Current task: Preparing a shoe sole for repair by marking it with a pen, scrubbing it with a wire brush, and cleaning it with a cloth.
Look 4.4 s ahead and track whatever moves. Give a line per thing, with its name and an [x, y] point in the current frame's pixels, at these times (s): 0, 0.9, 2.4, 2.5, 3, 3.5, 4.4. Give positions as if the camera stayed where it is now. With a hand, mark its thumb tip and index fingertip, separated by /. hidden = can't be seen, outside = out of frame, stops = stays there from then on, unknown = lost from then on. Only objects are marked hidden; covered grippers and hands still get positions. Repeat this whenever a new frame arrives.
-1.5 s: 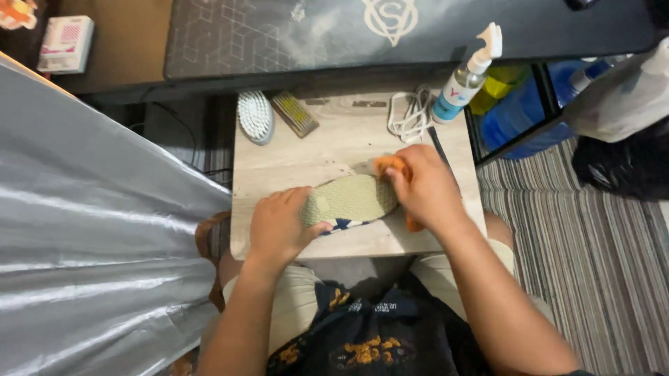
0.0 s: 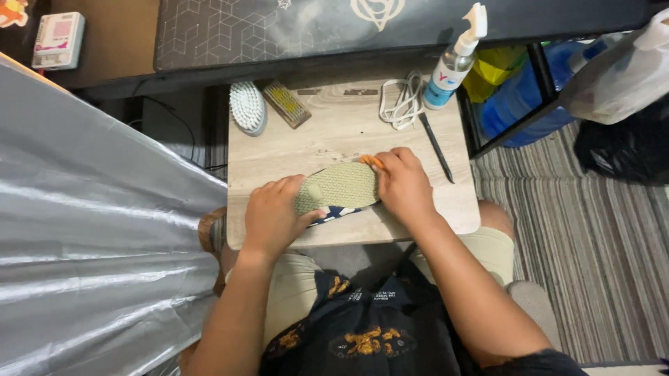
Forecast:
orange cloth: [373, 162] [385, 191] [384, 167] [383, 161] [386, 178] [391, 204] [362, 188]
right hand: [376, 166]/[376, 161] [378, 191]/[380, 185] [380, 168]/[384, 163] [378, 162]/[382, 157] [383, 180]/[383, 175] [386, 207]/[390, 200] [357, 203]/[357, 192]

